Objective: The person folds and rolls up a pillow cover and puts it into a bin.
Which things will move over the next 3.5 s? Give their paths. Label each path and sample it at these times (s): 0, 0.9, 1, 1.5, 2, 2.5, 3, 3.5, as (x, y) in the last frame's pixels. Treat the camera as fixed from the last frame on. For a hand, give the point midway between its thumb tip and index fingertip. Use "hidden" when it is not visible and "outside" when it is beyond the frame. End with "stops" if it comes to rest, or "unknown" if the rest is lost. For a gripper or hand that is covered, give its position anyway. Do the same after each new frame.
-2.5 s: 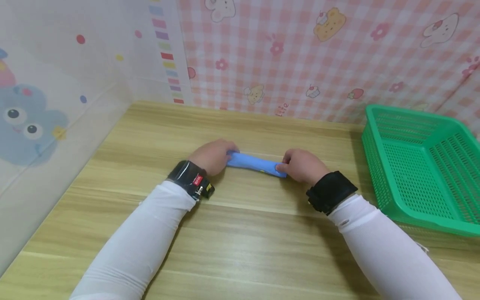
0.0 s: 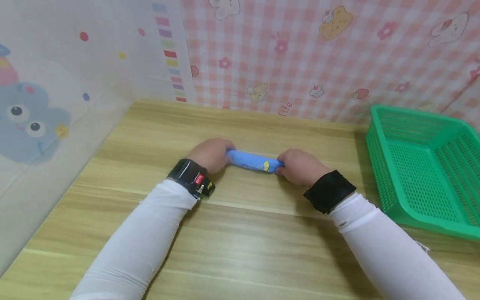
rolled blue pillow cover: (255, 162) (255, 161) (255, 161) (260, 160) (271, 157) (283, 145) (334, 117) (415, 121)
left hand: (233, 155) (234, 158) (234, 158) (241, 160) (250, 159) (235, 131) stops
right hand: (275, 169) (257, 161) (258, 160) (259, 162) (258, 160) (265, 148) (315, 120) (379, 120)

